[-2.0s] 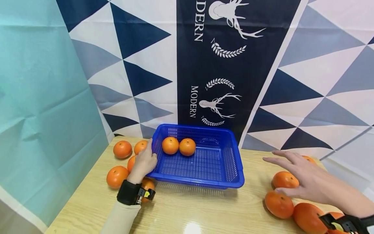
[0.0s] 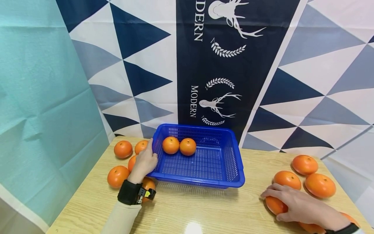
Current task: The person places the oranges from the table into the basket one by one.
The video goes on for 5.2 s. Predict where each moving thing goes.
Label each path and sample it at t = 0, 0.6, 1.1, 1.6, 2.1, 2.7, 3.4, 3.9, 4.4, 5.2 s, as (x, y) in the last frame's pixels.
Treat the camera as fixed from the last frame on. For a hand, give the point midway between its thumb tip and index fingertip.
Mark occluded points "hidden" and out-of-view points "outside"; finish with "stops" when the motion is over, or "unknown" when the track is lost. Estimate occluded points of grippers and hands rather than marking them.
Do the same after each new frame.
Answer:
orange: (279, 203) (278, 204) (278, 204) (277, 195) (276, 186) (270, 171) (234, 154) (220, 149) (214, 139) (206, 131)
right hand: (275, 210) (275, 210) (276, 209) (274, 200) (270, 189) (264, 174) (230, 159) (217, 154) (213, 143) (207, 134)

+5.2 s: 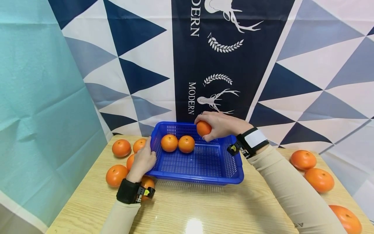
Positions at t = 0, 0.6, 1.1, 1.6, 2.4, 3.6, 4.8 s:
orange: (205, 128) (204, 135) (204, 139) (203, 142) stops
right hand: (205, 131) (205, 139) (205, 143) (204, 145) (203, 146) (202, 147) (213, 140)

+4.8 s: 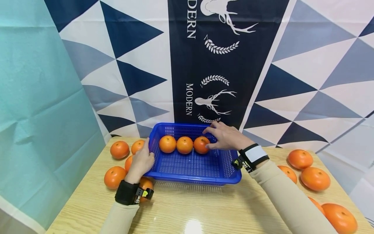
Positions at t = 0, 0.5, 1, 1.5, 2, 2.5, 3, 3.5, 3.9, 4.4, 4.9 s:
right hand: (211, 140) (221, 146) (238, 148) (260, 153) (275, 160) (277, 168) (280, 175) (280, 178) (279, 179) stops

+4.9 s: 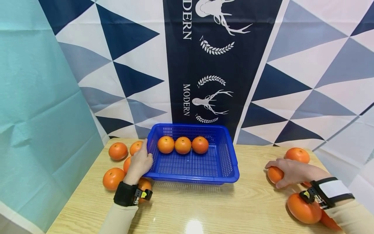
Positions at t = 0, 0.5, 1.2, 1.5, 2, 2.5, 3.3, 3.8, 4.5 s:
orange: (278, 174) (278, 171) (275, 158) (272, 156) (256, 151) (237, 146) (210, 143) (195, 147) (170, 150)
right hand: (277, 179) (279, 174) (275, 162) (272, 160) (256, 155) (237, 150) (211, 147) (196, 150) (172, 153)

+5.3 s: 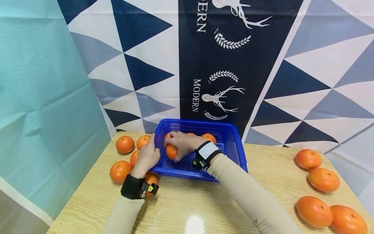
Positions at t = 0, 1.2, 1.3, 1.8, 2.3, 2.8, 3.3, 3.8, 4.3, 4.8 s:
right hand: (175, 155) (178, 161) (178, 161) (180, 156) (191, 153) (207, 147) (225, 148) (242, 151) (268, 166) (292, 182)

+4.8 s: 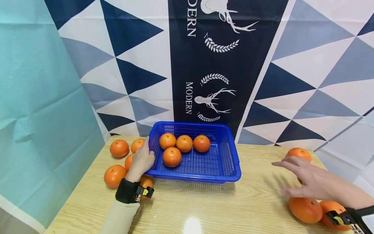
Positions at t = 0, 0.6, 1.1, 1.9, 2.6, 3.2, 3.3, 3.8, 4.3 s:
orange: (305, 208) (305, 208) (299, 207) (300, 208) (298, 194) (295, 179) (294, 178) (279, 174) (254, 165)
right hand: (283, 179) (291, 200) (293, 211) (296, 214) (297, 200) (290, 182) (288, 181) (277, 177) (253, 169)

